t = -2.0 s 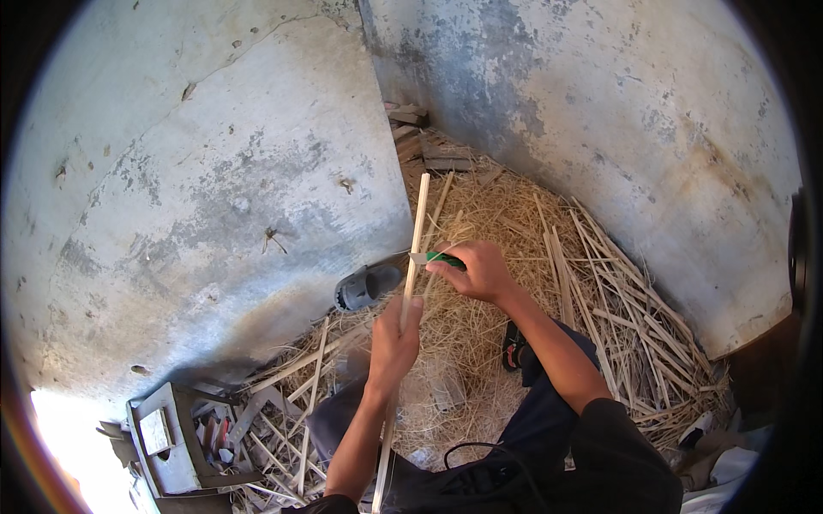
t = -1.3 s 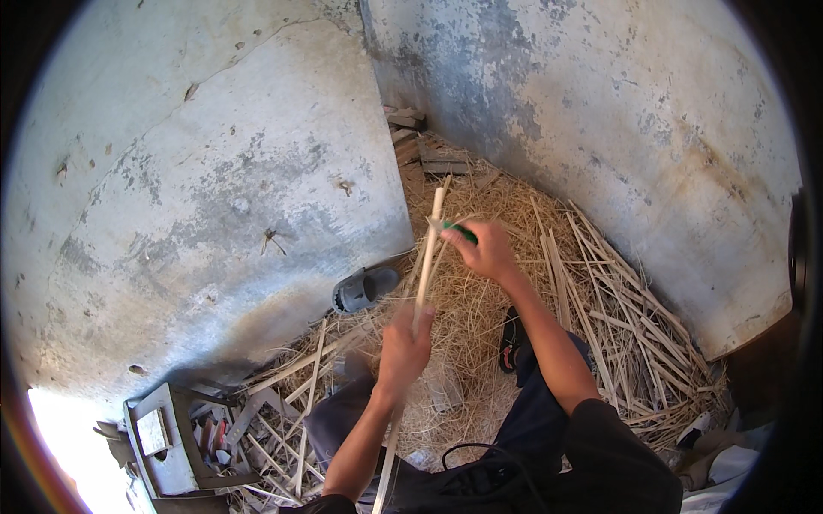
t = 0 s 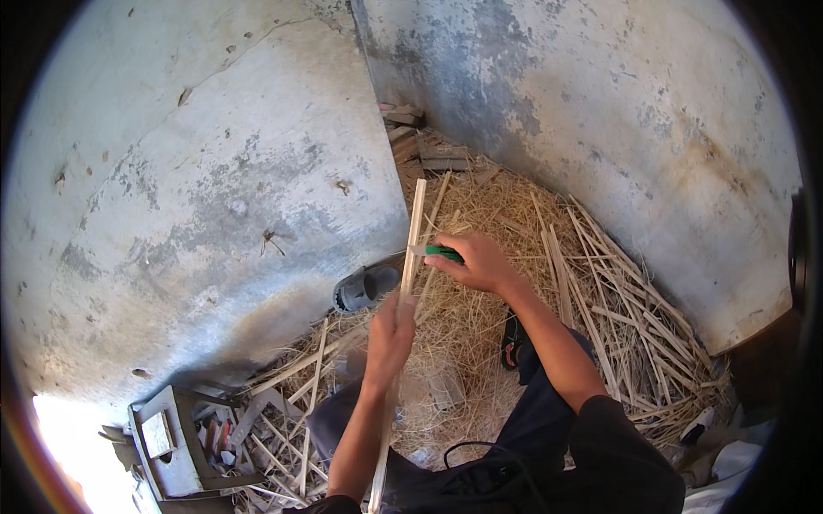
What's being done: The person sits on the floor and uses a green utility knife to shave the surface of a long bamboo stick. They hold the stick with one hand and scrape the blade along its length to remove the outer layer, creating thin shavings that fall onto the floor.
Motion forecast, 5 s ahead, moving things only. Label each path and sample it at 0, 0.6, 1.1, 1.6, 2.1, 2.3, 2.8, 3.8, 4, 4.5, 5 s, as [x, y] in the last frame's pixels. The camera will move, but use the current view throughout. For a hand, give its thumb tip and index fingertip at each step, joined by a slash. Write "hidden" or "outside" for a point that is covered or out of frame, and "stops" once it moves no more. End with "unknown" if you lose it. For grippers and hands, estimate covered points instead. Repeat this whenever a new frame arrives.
green utility knife: [445, 253] [441, 250] [447, 242] [484, 206] [486, 213] [482, 214] [465, 227] [512, 195] [523, 188] [458, 236] [451, 245]
long bamboo stick: [399, 337] [397, 338] [402, 341] [422, 347] [427, 348] [430, 344] [407, 336] [439, 342] [428, 338] [409, 331] [401, 333]
left hand: [410, 298]/[410, 312] [408, 297]/[406, 304] [416, 302]/[411, 312] [440, 316]/[432, 328] [451, 322]/[435, 328] [457, 333]/[438, 336] [431, 319]/[419, 323] [451, 346]/[441, 341] [441, 339]/[432, 331] [421, 324]/[414, 312] [417, 320]/[407, 316]
right hand: [429, 260]/[439, 253] [423, 259]/[433, 252] [430, 247]/[440, 244] [467, 201]/[473, 205] [468, 202]/[458, 203] [456, 210]/[450, 206] [447, 224]/[447, 232] [495, 185]/[498, 192] [512, 177]/[509, 186] [440, 243]/[447, 242] [431, 255]/[438, 248]

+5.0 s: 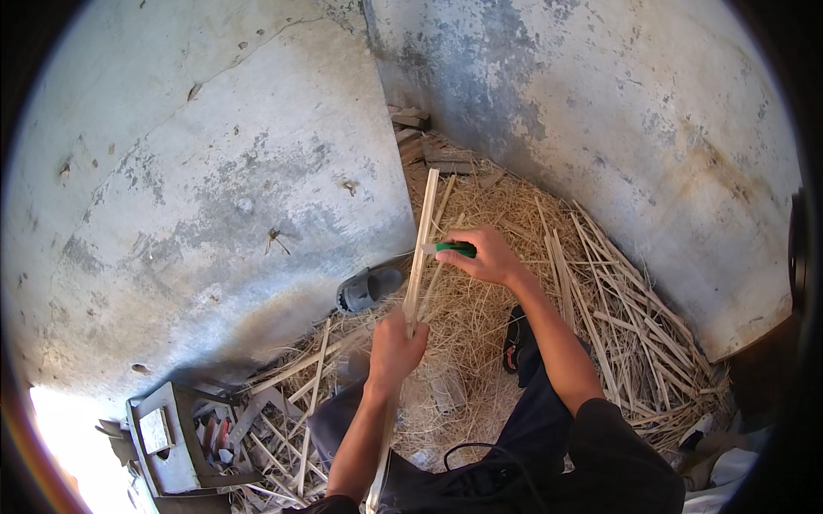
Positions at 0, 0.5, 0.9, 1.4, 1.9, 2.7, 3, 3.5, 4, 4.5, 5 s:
green utility knife: [458, 248] [467, 236] [484, 222] [522, 195] [478, 220] [459, 240] [465, 237] [500, 212] [510, 201] [443, 272] [423, 273]
long bamboo stick: [406, 334] [415, 337] [422, 341] [454, 355] [414, 334] [410, 338] [414, 338] [431, 345] [433, 343] [425, 331] [416, 328]
left hand: [422, 321]/[412, 317] [429, 327]/[421, 319] [437, 333]/[428, 330] [462, 356]/[453, 350] [429, 326]/[420, 315] [428, 327]/[421, 324] [433, 330]/[425, 330] [451, 342]/[442, 344] [453, 337]/[441, 337] [450, 318]/[449, 308] [436, 308]/[445, 304]
right hand: [438, 257]/[444, 251] [447, 243]/[454, 237] [464, 223]/[470, 224] [508, 185]/[508, 192] [462, 223]/[467, 223] [443, 248]/[445, 239] [450, 245]/[451, 234] [484, 212]/[485, 205] [499, 197]/[498, 200] [429, 243]/[429, 252] [416, 252]/[416, 263]

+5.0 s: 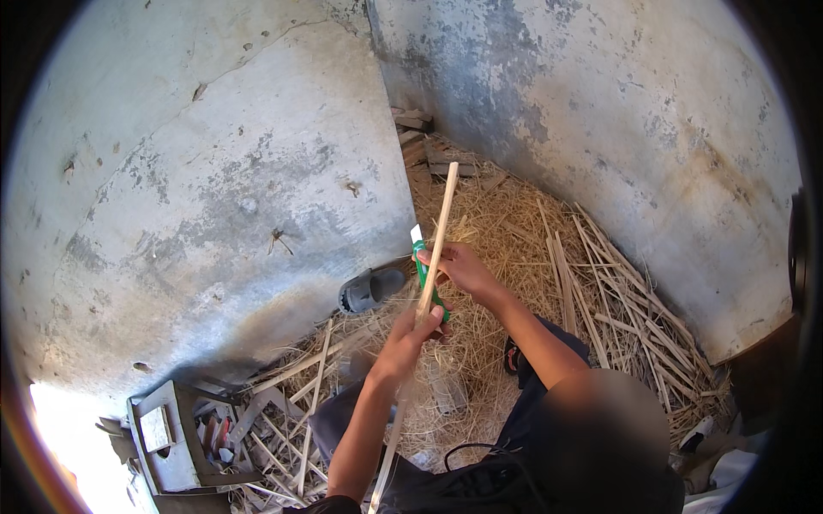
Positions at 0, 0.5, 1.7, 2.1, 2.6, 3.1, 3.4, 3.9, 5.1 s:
green utility knife: [426, 274] [406, 270] [379, 247] [385, 245] [423, 273] [405, 243] [374, 184] [321, 202] [410, 286]
long bamboo stick: [418, 328] [412, 325] [474, 310] [433, 324] [466, 290] [459, 271] [527, 203] [603, 108] [483, 293]
left hand: [439, 308]/[448, 305] [431, 304]/[433, 300] [388, 289]/[397, 274] [402, 277]/[407, 266] [458, 334]/[450, 301] [448, 317]/[440, 293] [420, 290]/[423, 250] [351, 301]/[360, 260] [403, 300]/[402, 310]
right hand: [419, 253]/[419, 264] [432, 247]/[419, 246] [520, 188]/[501, 180] [454, 226]/[445, 208] [519, 124]/[505, 103] [500, 231]/[458, 201] [580, 101]/[531, 67] outside [479, 306]/[475, 287]

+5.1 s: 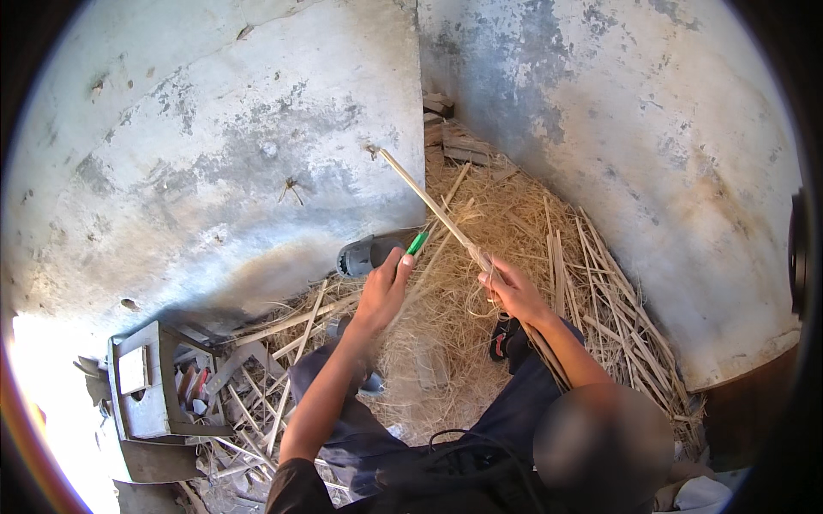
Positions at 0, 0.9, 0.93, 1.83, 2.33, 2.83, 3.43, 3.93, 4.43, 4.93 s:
green utility knife: [415, 245] [416, 258] [415, 258] [420, 263] [414, 260] [401, 255] [327, 234] [335, 236] [360, 245] [333, 255]
long bamboo stick: [484, 263] [456, 270] [456, 270] [466, 276] [466, 279] [460, 280] [462, 327] [457, 324] [463, 302] [438, 323]
left hand: [407, 257]/[404, 269] [416, 265]/[410, 265] [417, 266]/[411, 265] [426, 267]/[417, 258] [422, 260]/[412, 255] [409, 257]/[398, 252] [331, 226]/[337, 244] [356, 227]/[360, 225] [370, 240]/[366, 231] [358, 250]/[360, 245]
right hand: [479, 275]/[476, 258] [452, 285]/[451, 274] [451, 286]/[450, 273] [456, 287]/[456, 275] [457, 286]/[458, 281] [452, 289]/[453, 277] [466, 343]/[471, 327] [462, 331]/[465, 283] [447, 280]/[426, 290] [427, 309]/[412, 327]

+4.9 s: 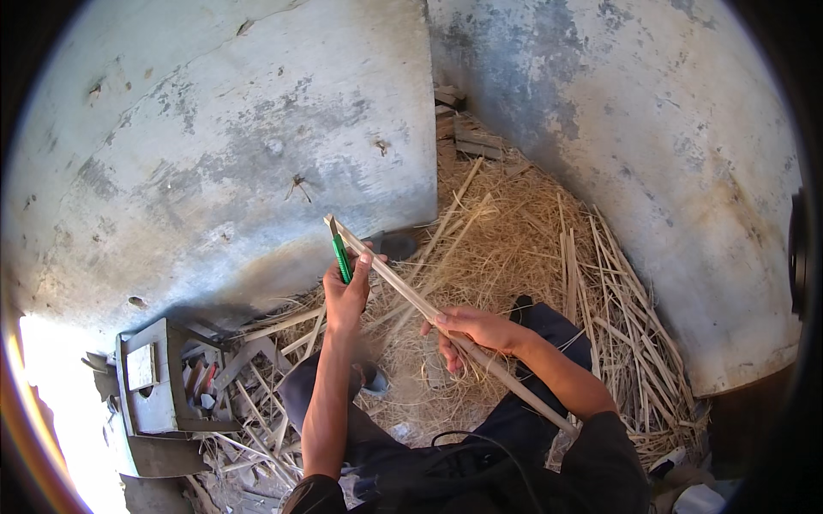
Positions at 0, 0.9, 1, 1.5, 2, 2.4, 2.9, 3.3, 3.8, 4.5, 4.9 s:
green utility knife: [342, 257] [410, 289] [410, 288] [414, 282] [393, 268] [326, 247] [405, 277] [366, 255] [340, 247] [393, 267] [383, 261]
long bamboo stick: [449, 329] [465, 305] [465, 304] [466, 303] [461, 307] [461, 322] [466, 306] [461, 316] [461, 317] [467, 307] [464, 308]
left hand: [367, 253]/[370, 246] [417, 294]/[412, 282] [421, 293]/[415, 282] [424, 284]/[413, 273] [397, 266]/[384, 261] [329, 244]/[331, 260] [415, 279]/[407, 274] [371, 252]/[359, 255] [346, 247]/[347, 257] [398, 268]/[388, 262] [391, 261]/[377, 258]
right hand: [438, 315]/[422, 331] [461, 289]/[455, 311] [460, 290]/[457, 311] [459, 284]/[462, 306] [451, 288]/[456, 310] [450, 307]/[457, 328] [459, 291]/[463, 313] [452, 300]/[458, 321] [451, 299]/[457, 322] [457, 290]/[461, 311] [453, 290]/[458, 311]

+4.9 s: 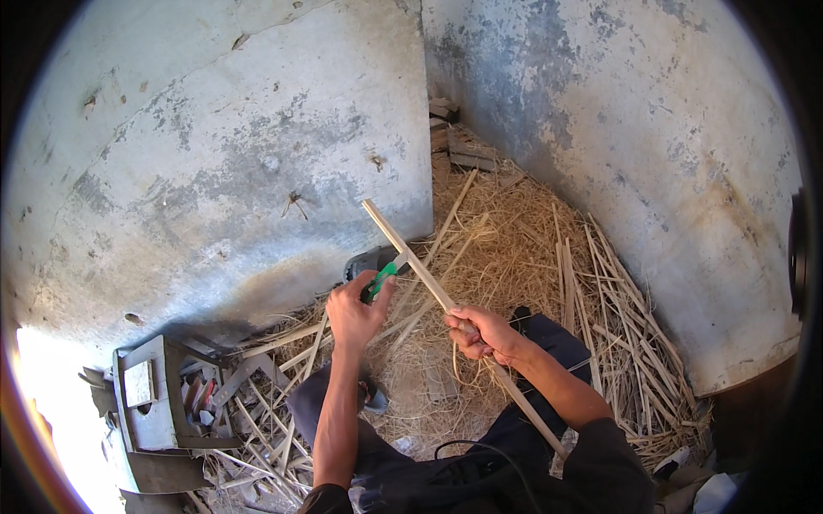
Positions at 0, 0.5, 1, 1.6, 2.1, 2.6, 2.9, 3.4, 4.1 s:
green utility knife: [382, 279] [331, 267] [403, 295] [403, 292] [350, 269] [341, 267] [409, 299] [403, 293] [387, 277]
left hand: [390, 279]/[376, 276] [337, 263]/[340, 276] [414, 300]/[408, 294] [409, 297]/[403, 289] [356, 264]/[349, 269] [345, 271]/[353, 279] [413, 305]/[409, 298] [407, 297]/[396, 286] [390, 282]/[395, 291]

